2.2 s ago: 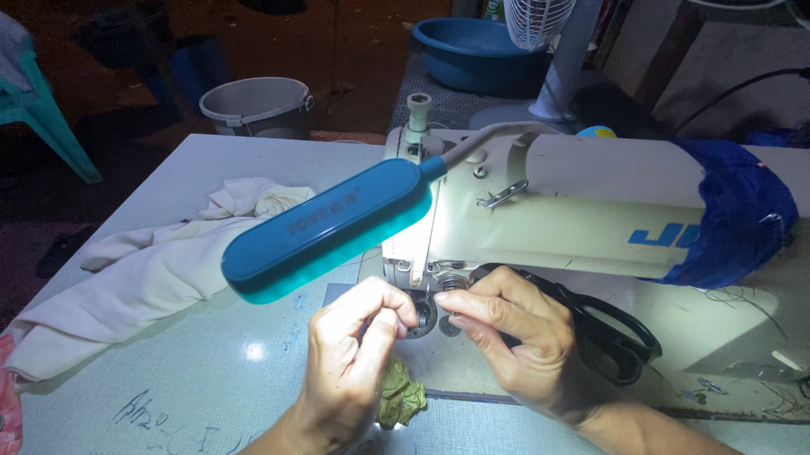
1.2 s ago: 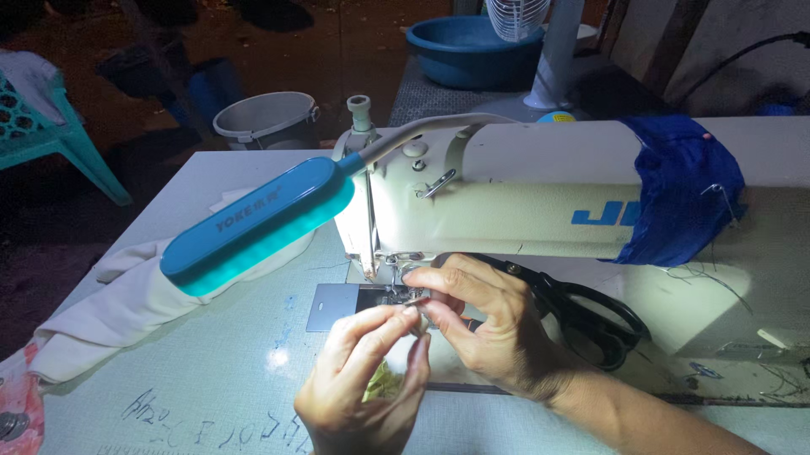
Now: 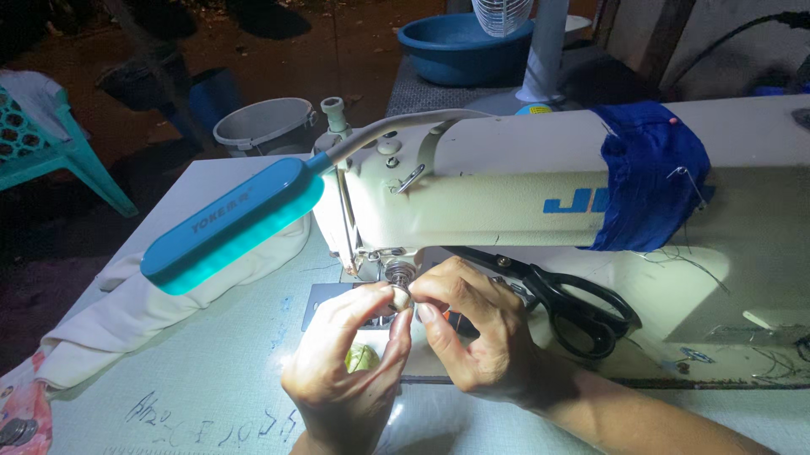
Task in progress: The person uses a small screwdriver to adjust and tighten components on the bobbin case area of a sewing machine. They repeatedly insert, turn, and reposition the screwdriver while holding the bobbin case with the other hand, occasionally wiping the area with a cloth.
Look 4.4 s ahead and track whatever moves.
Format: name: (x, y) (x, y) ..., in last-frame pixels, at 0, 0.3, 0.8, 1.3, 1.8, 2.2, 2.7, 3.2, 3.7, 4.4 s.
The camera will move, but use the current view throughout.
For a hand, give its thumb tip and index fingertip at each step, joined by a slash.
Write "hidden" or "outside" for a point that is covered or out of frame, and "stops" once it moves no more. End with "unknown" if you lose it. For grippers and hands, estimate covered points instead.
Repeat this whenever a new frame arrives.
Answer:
left hand: (403, 310)/(381, 291) (409, 309)/(383, 293) (402, 313)/(376, 289) (408, 310)/(383, 294) (398, 307)/(382, 296) (376, 311)/(378, 290) (376, 303)/(379, 292) stops
right hand: (430, 308)/(420, 289) (430, 303)/(413, 287) (421, 307)/(398, 283) (420, 303)/(410, 282) (400, 331)/(410, 299) (399, 308)/(397, 288) (398, 301)/(399, 278) (399, 310)/(405, 282) (399, 314)/(410, 290) (390, 315)/(397, 296)

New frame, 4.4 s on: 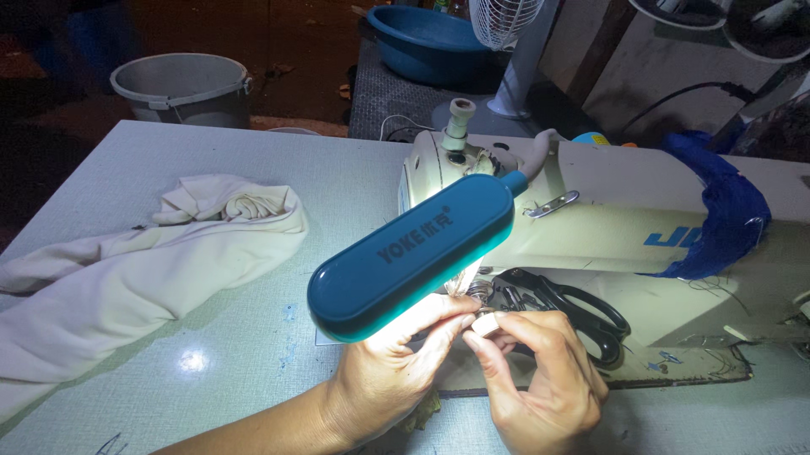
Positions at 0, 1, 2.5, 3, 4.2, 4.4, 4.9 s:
small cream tension knob: (486, 325) (483, 318) (489, 310) (489, 307) (487, 314) (485, 311) (481, 309)
left hand: (462, 322)/(473, 305) (452, 324)/(470, 300) (448, 340)/(451, 321) stops
right hand: (474, 331)/(498, 315) (471, 317)/(493, 314) (474, 305)/(492, 325) (480, 303)/(499, 331) (472, 323)/(504, 337) (475, 308)/(502, 337) (472, 312)/(499, 333)

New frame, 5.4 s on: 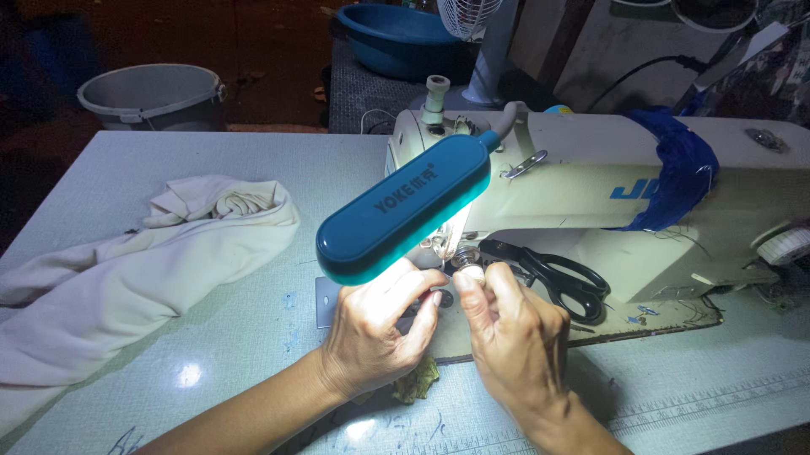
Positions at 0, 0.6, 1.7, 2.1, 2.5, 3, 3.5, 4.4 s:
left hand: (435, 298)/(439, 281) (434, 284)/(437, 275) (435, 295)/(433, 270) (434, 297)/(435, 277) (444, 293)/(438, 275) (472, 286)/(417, 216) (474, 293)/(403, 171) (465, 267)/(413, 191)
right hand: (456, 281)/(485, 294) (455, 269)/(483, 287) (460, 280)/(486, 284) (452, 298)/(486, 280) (487, 273)/(499, 270) (486, 274)/(480, 266) (489, 272)/(475, 277) (462, 278)/(486, 263)

